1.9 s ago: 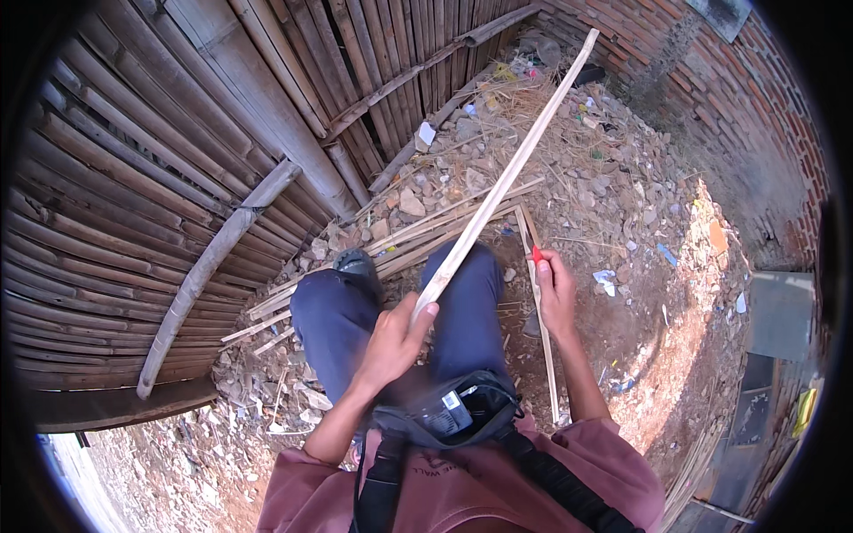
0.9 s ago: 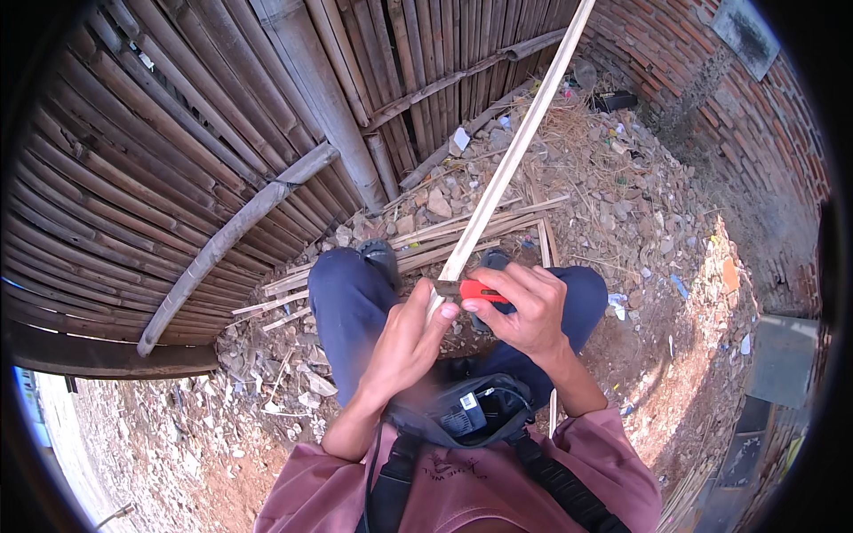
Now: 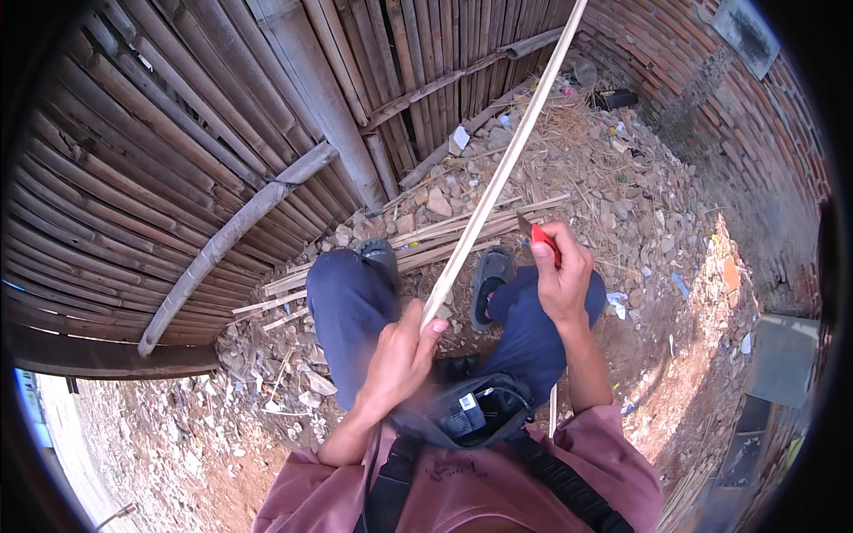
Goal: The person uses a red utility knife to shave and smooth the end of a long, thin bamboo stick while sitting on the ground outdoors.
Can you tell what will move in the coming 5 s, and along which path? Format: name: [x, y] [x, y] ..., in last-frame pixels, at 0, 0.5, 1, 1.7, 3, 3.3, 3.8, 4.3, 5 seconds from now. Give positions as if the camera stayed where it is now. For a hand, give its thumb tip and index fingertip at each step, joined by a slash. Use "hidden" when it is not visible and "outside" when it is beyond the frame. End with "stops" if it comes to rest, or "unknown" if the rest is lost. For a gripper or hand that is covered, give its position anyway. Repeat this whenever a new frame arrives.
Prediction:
long thin bamboo stick: [484, 211] [472, 212] [468, 210] [438, 207] [443, 212] [456, 215] [450, 230] [449, 221] [436, 215]
red utility knife: [542, 240] [466, 300] [465, 289] [473, 284] [462, 296] [452, 304] [581, 193] [446, 309] [461, 269]
left hand: [443, 321]/[428, 325] [444, 310]/[429, 310] [440, 309]/[422, 311] [420, 309]/[406, 314] [418, 314]/[406, 312] [425, 321]/[415, 317] [414, 334]/[403, 334] [423, 326]/[414, 317] [415, 324]/[400, 322]
right hand: [523, 241]/[533, 237] [448, 311]/[464, 290] [449, 300]/[468, 283] [455, 295]/[469, 273] [447, 307]/[461, 288] [437, 318]/[455, 298] [552, 193]/[554, 201] [432, 323]/[449, 306] [470, 251]/[485, 244]

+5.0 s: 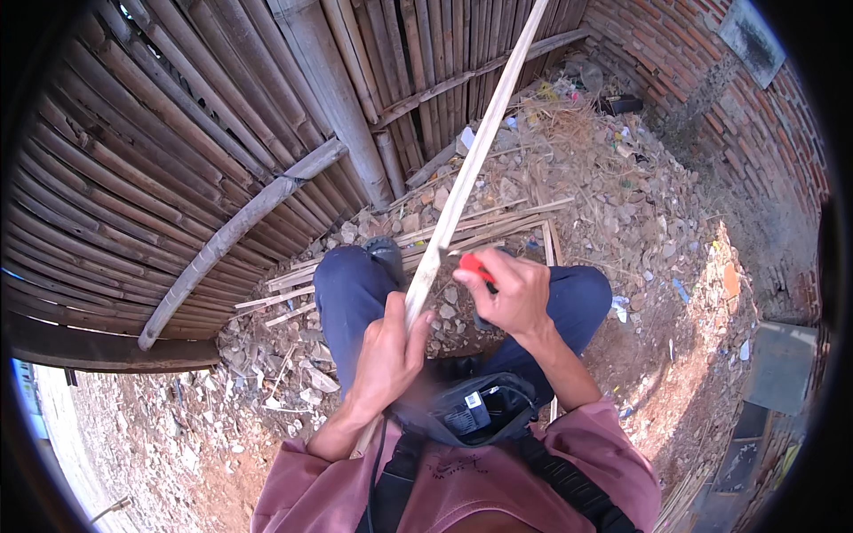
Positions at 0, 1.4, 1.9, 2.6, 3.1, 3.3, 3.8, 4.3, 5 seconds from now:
long thin bamboo stick: [452, 212] [465, 217] [430, 232] [457, 223] [454, 221] [455, 222] [437, 229] [462, 225] [456, 220]
red utility knife: [475, 266] [455, 303] [600, 197] [449, 314] [447, 315] [450, 311] [563, 210] [458, 308] [462, 288]
left hand: [427, 320]/[412, 317] [427, 322]/[421, 325] [400, 332]/[394, 339] [429, 327]/[420, 331] [422, 318]/[415, 330] [424, 319]/[416, 328] [410, 330]/[404, 346] [425, 337]/[419, 337] [420, 330]/[412, 335]
right hand: [484, 248]/[499, 243] [440, 313]/[462, 300] [580, 189]/[583, 199] [436, 327]/[451, 311] [435, 327]/[455, 312] [438, 322]/[460, 308] [544, 209]/[550, 212] [442, 323]/[461, 307] [446, 298]/[466, 286]

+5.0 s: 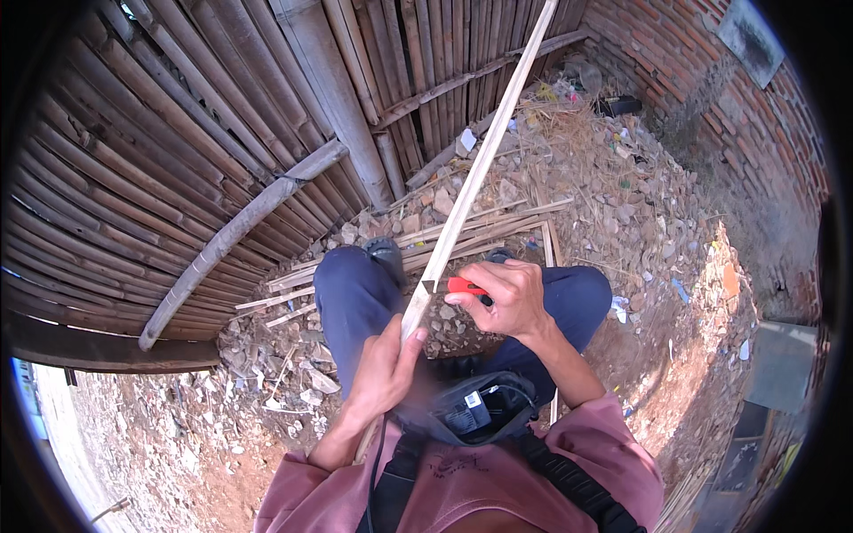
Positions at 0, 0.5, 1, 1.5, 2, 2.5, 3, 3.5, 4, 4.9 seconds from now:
long thin bamboo stick: [456, 220] [442, 209] [403, 213] [398, 202] [374, 200] stops
red utility knife: [462, 286] [451, 271] [547, 174] [501, 234] [499, 241] [500, 237] [499, 235] [506, 241] [502, 235] [503, 234]
left hand: [420, 329]/[413, 334] [411, 320]/[405, 327] [385, 318]/[386, 333] [389, 308]/[390, 319] [380, 303]/[381, 316] stops
right hand: [446, 297]/[466, 285] [439, 278]/[457, 262] [545, 181]/[534, 177] [511, 224]/[482, 208] [505, 252]/[492, 216] [503, 270]/[500, 210] [504, 268]/[499, 208] [514, 246]/[489, 225] [513, 247]/[494, 218] [504, 265]/[496, 218]

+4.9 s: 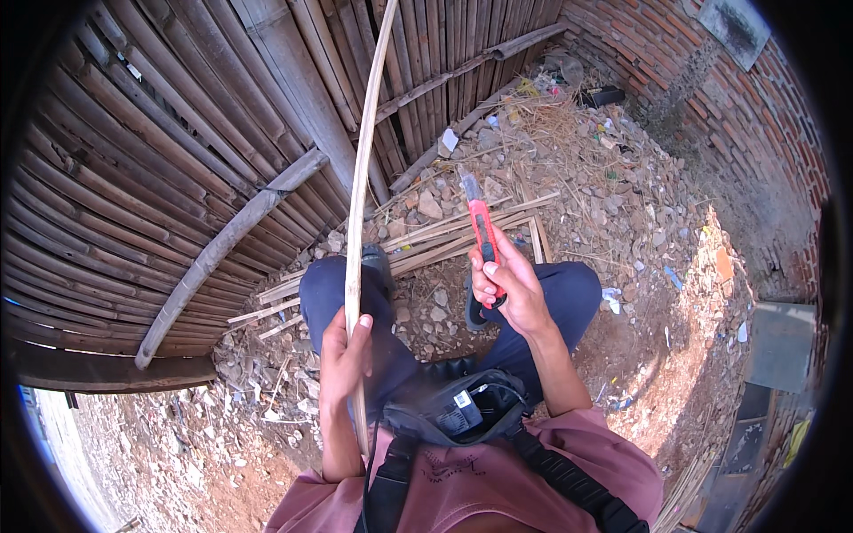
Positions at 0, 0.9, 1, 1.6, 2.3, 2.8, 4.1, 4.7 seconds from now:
long thin bamboo stick: [356, 213] [417, 222] [418, 222] [448, 221] [443, 232] [451, 234] [457, 221] [450, 216]
red utility knife: [484, 236] [447, 291] [447, 291] [449, 297] [549, 203] [492, 243] [446, 314] [446, 304]
left hand: [367, 314]/[368, 323] [404, 325]/[397, 323] [405, 326]/[396, 324] [413, 334]/[401, 337] [404, 347]/[391, 357] [411, 340]/[399, 338] [437, 328]/[419, 317] [431, 323]/[413, 318]
right hand: [486, 267]/[476, 219] [442, 307]/[440, 274] [440, 308]/[439, 274] [442, 308]/[449, 279] [546, 197]/[531, 198] [454, 240]/[435, 237] [435, 325]/[439, 292] [440, 315]/[447, 291]

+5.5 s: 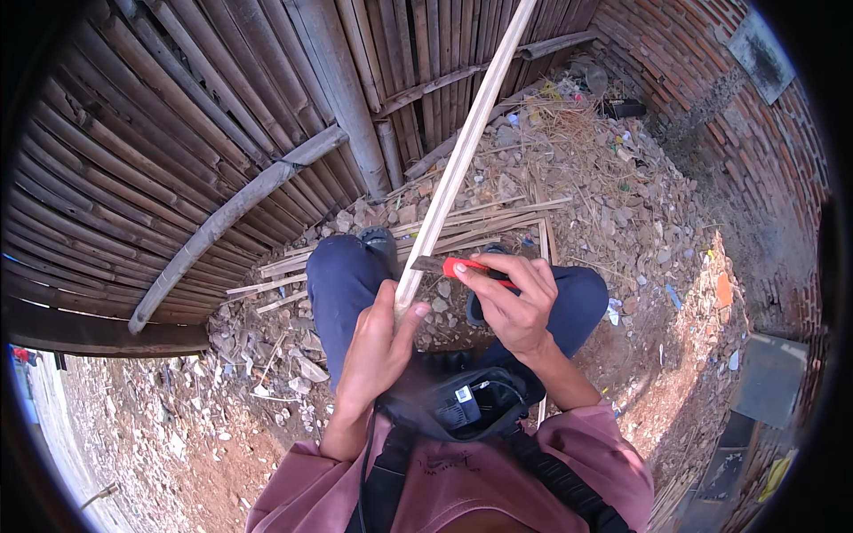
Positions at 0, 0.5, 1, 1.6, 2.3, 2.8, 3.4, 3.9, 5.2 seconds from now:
long thin bamboo stick: [444, 197] [435, 196] [446, 204] [454, 204] [460, 202] [469, 202] [453, 219] [420, 200] [495, 127]
red utility knife: [461, 269] [480, 253] [469, 291] [450, 304] [446, 308] [454, 301] [498, 207] [535, 172] [535, 155]
left hand: [423, 303]/[407, 302] [417, 304]/[402, 305] [440, 312]/[413, 302] [438, 316]/[423, 301] [436, 312]/[428, 300] [440, 307]/[426, 308] [426, 327]/[413, 324] [400, 310]/[392, 316] [506, 173]/[495, 184]
right hand: [479, 282]/[464, 269] [493, 265]/[480, 251] [459, 302]/[462, 278] [439, 316]/[446, 293] [434, 318]/[448, 301] [443, 305]/[462, 289] [494, 203]/[505, 198] [518, 152]/[518, 161] [521, 161]/[531, 154]

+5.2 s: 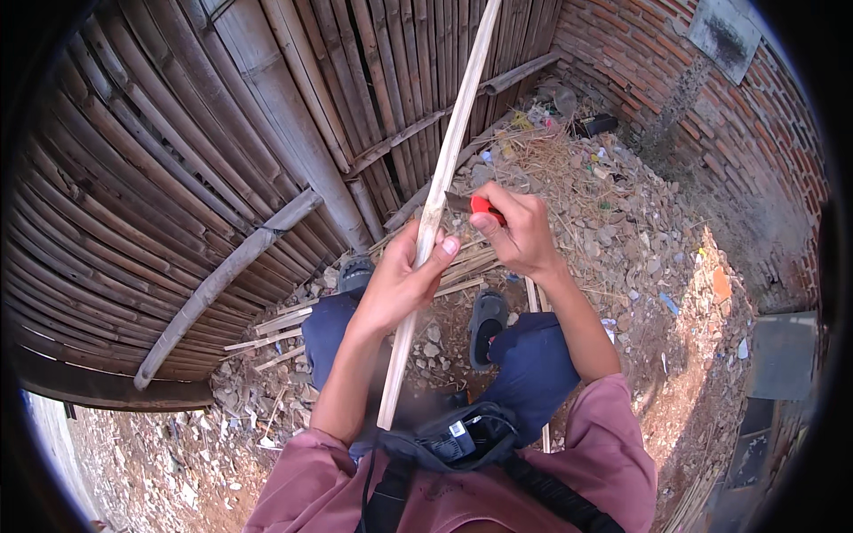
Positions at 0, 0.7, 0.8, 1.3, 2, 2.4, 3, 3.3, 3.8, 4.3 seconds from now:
long thin bamboo stick: [440, 187] [422, 186] [423, 188] [421, 199] [418, 194] [415, 192] [416, 205] [422, 210] [412, 205] [411, 199]
red utility knife: [484, 207] [451, 219] [448, 224] [439, 245] [433, 241] [432, 238] [467, 223] [432, 260] [428, 257] [425, 254]
left hand: [453, 232]/[448, 241] [451, 254]/[428, 251] [450, 259]/[432, 254] [431, 253]/[431, 263] [419, 242]/[415, 272] [429, 247]/[419, 266] [425, 274]/[418, 281] [428, 275]/[427, 272] [410, 261]/[410, 279] [407, 256]/[405, 278]
right hand: [468, 217]/[481, 205] [432, 233]/[449, 219] [430, 239]/[448, 224] [426, 257]/[435, 242] [420, 253]/[436, 238] [422, 235]/[444, 226] [455, 232]/[464, 225] [422, 273]/[431, 256] [418, 270]/[427, 254] [417, 265]/[426, 251]

